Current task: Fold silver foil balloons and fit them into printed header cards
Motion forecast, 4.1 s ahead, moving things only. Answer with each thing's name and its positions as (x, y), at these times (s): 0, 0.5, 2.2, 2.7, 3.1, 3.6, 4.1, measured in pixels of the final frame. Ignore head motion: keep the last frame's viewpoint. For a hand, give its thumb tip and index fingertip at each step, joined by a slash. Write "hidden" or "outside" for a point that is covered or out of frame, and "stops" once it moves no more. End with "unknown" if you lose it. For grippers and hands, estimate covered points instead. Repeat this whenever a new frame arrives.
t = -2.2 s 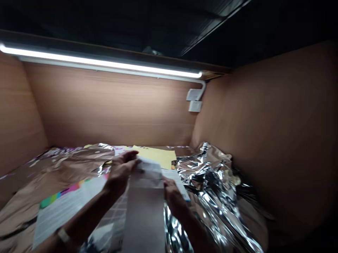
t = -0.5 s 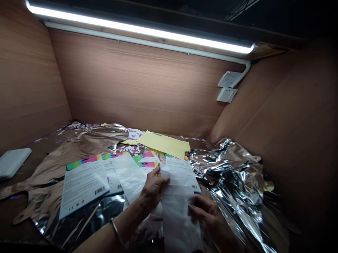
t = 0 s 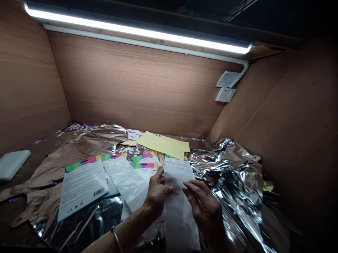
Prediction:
small white tape piece: hidden (162, 176) hidden (172, 181) (161, 190) (149, 198) (139, 206)
left hand: (178, 191)/(176, 170) (172, 196)/(170, 194) unknown
right hand: (189, 191)/(184, 185) (176, 181)/(168, 175) unknown

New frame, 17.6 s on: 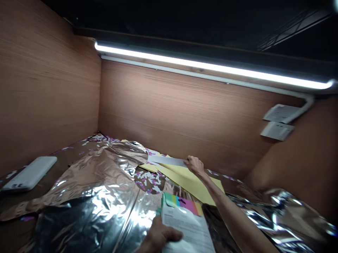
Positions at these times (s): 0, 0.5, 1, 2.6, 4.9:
long white paper strip: (168, 161) (234, 235) outside (226, 230) hidden
printed header card pack: (185, 225) outside outside outside outside
left hand: (179, 238)/(180, 223) (189, 237)/(186, 229) (192, 242)/(188, 234) (190, 247)/(191, 239) outside
right hand: (184, 161)/(187, 161) outside outside outside/(231, 229) outside

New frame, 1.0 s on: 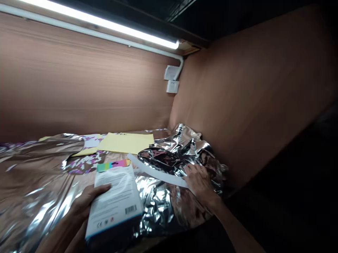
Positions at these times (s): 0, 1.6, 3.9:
long white paper strip: (157, 174) (134, 167) hidden
printed header card pack: (114, 200) (113, 201) (117, 187)
left hand: (112, 189)/(112, 185) (108, 193)/(112, 188) (105, 210)/(105, 197)
right hand: (181, 175)/(180, 171) (147, 170)/(136, 164) (129, 200)/(123, 191)

